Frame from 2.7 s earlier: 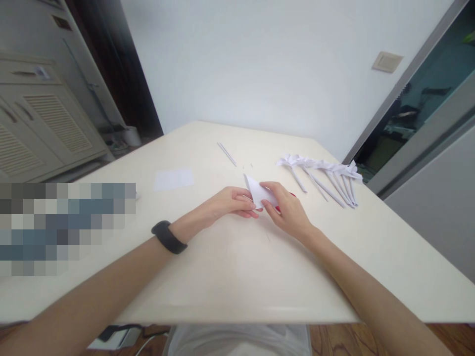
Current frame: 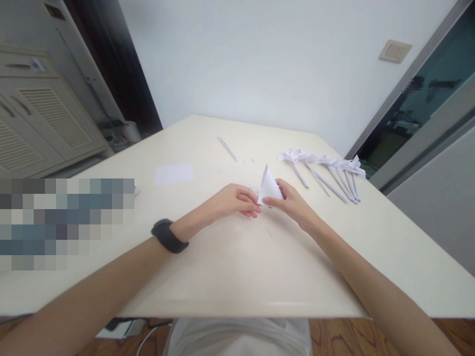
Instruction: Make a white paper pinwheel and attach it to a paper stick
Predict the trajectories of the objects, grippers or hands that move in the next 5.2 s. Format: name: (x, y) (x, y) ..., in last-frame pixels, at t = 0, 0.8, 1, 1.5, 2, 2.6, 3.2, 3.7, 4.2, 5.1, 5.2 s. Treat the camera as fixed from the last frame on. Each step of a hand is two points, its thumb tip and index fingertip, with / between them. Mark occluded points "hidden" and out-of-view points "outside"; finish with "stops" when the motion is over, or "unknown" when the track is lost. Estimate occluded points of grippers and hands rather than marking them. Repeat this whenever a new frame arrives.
folded white paper triangle: (269, 188) (268, 189) (266, 190) (268, 193) (269, 195) (270, 200) (269, 198) (266, 194) (263, 189) stops
left hand: (261, 207)/(259, 206) (263, 210)/(257, 207) (264, 208)/(257, 209) (260, 205)/(256, 206) (261, 205)/(254, 207) (262, 209)/(254, 210) (258, 206)/(253, 209) (255, 192)/(251, 196) (250, 187)/(248, 192) stops
right hand: (264, 200)/(267, 191) (263, 202)/(266, 190) (263, 202)/(265, 190) (267, 197)/(267, 198) (274, 198)/(278, 201) (275, 201)/(289, 206) (274, 199)/(289, 204) (275, 197)/(282, 205) (275, 193)/(274, 198) stops

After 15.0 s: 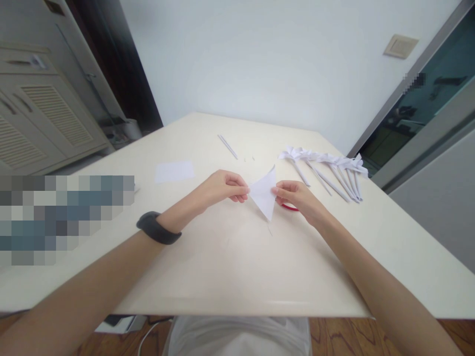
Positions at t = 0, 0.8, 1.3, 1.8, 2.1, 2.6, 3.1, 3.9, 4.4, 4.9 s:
folded white paper triangle: (264, 193) (265, 197) (265, 197) (266, 200) (266, 199) (267, 201) (267, 202) stops
left hand: (252, 191)/(248, 194) (253, 193)/(250, 197) (255, 194)/(250, 198) (254, 195)/(250, 199) (255, 196)/(250, 199) (255, 197)/(250, 200) (256, 198)/(251, 201) (255, 200)/(251, 203) stops
right hand: (273, 189)/(278, 198) (272, 190)/(278, 197) (272, 190)/(283, 197) (273, 190)/(283, 196) (273, 189)/(281, 196) (274, 188)/(284, 194) (276, 186)/(285, 192) (279, 183)/(281, 190) (279, 182)/(281, 188) (283, 179)/(284, 189)

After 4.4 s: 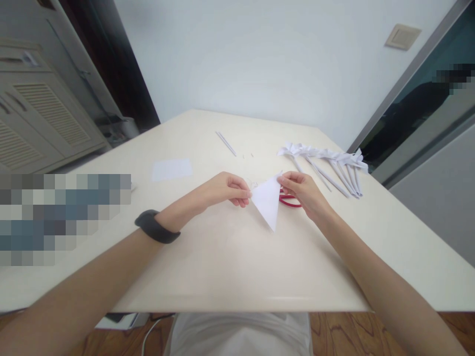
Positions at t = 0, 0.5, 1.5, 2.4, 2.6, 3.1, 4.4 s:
folded white paper triangle: (267, 200) (268, 200) (269, 183) (265, 175) (265, 175) (266, 174) (271, 184)
left hand: (255, 195)/(250, 200) (255, 196)/(251, 202) (253, 182)/(249, 186) (248, 175)/(247, 176) (250, 176)/(248, 180) (252, 181)/(247, 184) (259, 193)/(253, 198)
right hand: (278, 178)/(280, 185) (282, 174)/(283, 185) (282, 173)/(279, 175) (278, 178)/(273, 181) (279, 177)/(274, 180) (278, 177)/(275, 177) (268, 186)/(267, 188)

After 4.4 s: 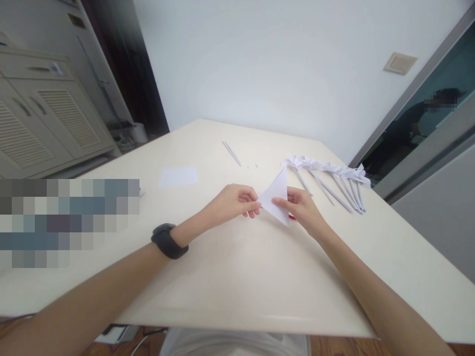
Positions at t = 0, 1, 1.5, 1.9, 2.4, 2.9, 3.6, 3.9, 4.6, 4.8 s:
folded white paper triangle: (276, 197) (271, 191) (270, 189) (264, 182) (262, 180) (278, 210) (279, 221) (278, 219) (276, 216) (274, 213)
left hand: (265, 206)/(258, 209) (260, 198)/(254, 205) (259, 196)/(253, 202) (258, 190)/(253, 198) (256, 189)/(250, 197) (267, 214)/(258, 215) (268, 222)/(258, 225) (267, 220)/(259, 224) (266, 220)/(261, 222) (266, 217)/(259, 219)
right hand: (274, 199)/(272, 200) (276, 197)/(276, 205) (278, 196)/(281, 209) (278, 194)/(280, 208) (279, 194)/(282, 206) (276, 200)/(273, 201) (288, 188)/(293, 202) (290, 185)/(286, 197) (279, 195)/(282, 204) (278, 194)/(280, 202)

